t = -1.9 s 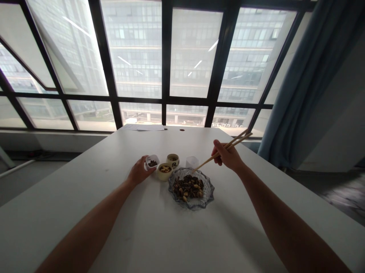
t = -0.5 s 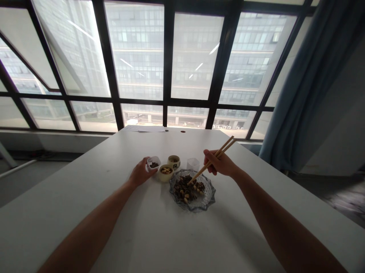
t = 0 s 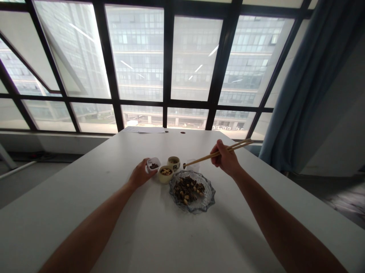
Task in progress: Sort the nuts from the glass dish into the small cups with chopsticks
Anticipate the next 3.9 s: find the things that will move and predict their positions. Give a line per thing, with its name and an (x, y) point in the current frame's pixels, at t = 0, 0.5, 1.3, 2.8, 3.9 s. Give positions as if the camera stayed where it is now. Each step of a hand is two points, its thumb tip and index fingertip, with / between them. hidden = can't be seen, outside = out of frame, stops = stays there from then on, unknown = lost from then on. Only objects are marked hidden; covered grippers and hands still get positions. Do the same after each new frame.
pair of wooden chopsticks: (218, 153) (217, 155) (208, 162) (219, 153) (192, 152)
right hand: (218, 139)/(212, 154) (212, 143)/(206, 156) (196, 157)/(201, 168) (217, 138)/(215, 153) (183, 144)/(181, 156)

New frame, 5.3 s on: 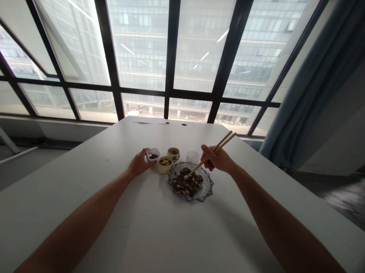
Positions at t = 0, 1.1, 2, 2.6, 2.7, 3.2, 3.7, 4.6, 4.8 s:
pair of wooden chopsticks: (211, 155) (201, 144) (203, 155) (209, 152) (211, 152) (211, 152) (215, 150) (188, 146) (169, 146)
right hand: (201, 145)/(202, 161) (194, 136)/(190, 145) (192, 151)/(197, 161) (196, 147)/(200, 159) (198, 146)/(202, 159) (199, 147)/(204, 159) (209, 137)/(210, 151) (174, 139)/(174, 149) (157, 142)/(165, 152)

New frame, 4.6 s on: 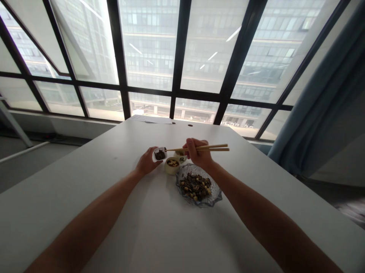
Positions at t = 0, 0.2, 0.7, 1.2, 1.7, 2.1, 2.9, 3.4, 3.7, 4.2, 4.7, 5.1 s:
pair of wooden chopsticks: (198, 149) (178, 147) (209, 159) (209, 161) (218, 160) (227, 156) (223, 159) (224, 159) (222, 161) (220, 161) (219, 160) (218, 159)
right hand: (185, 140)/(183, 151) (167, 143)/(174, 153) (199, 153)/(201, 164) (198, 155)/(201, 166) (205, 153)/(210, 166) (213, 151)/(219, 163) (210, 154)/(217, 166) (209, 155)/(219, 168) (207, 157)/(218, 169) (205, 157)/(218, 169) (205, 157)/(214, 167) (203, 158)/(214, 168)

